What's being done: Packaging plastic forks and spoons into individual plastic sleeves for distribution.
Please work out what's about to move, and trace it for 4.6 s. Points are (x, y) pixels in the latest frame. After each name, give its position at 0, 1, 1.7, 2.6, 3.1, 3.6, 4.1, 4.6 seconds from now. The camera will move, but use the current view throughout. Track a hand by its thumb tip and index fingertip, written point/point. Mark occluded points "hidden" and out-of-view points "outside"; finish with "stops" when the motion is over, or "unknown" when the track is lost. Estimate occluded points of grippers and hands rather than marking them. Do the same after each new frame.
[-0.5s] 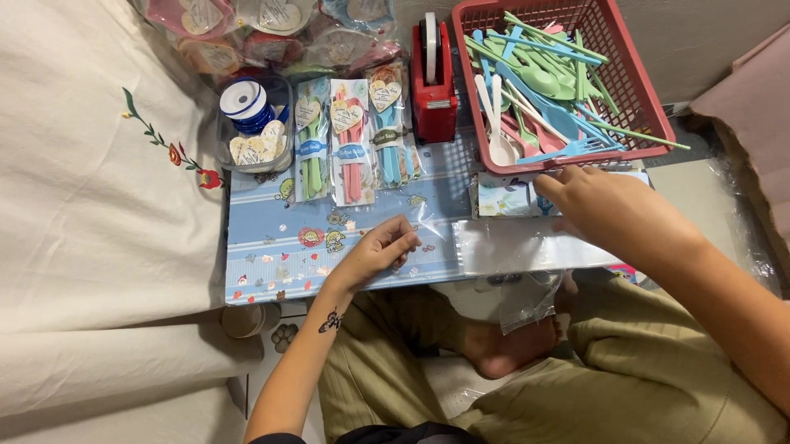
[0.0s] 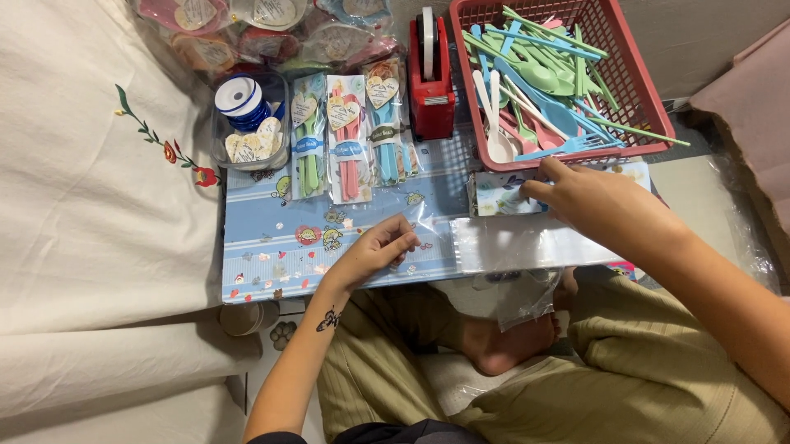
clear plastic sleeve: (421, 221) (420, 224) (422, 226) (496, 232) (494, 231) (489, 234) (496, 228) (490, 224)
butterfly-print paper backing card: (525, 194) (525, 195) (523, 194) (530, 186) (531, 184) (558, 168) (566, 137) (566, 163)
left hand: (414, 238)/(410, 247) (415, 240)/(413, 248) (418, 241)/(417, 248) (506, 266)/(513, 245) (518, 257)/(537, 232) (529, 244)/(534, 220) (518, 254)/(546, 232) (512, 255)/(534, 229)
right hand: (568, 207)/(534, 191) (554, 212)/(558, 198) (550, 208)/(527, 190) (561, 208)/(546, 202) (548, 208)/(530, 186) (565, 189)/(535, 179) (578, 170)/(553, 143) (584, 157)/(604, 151)

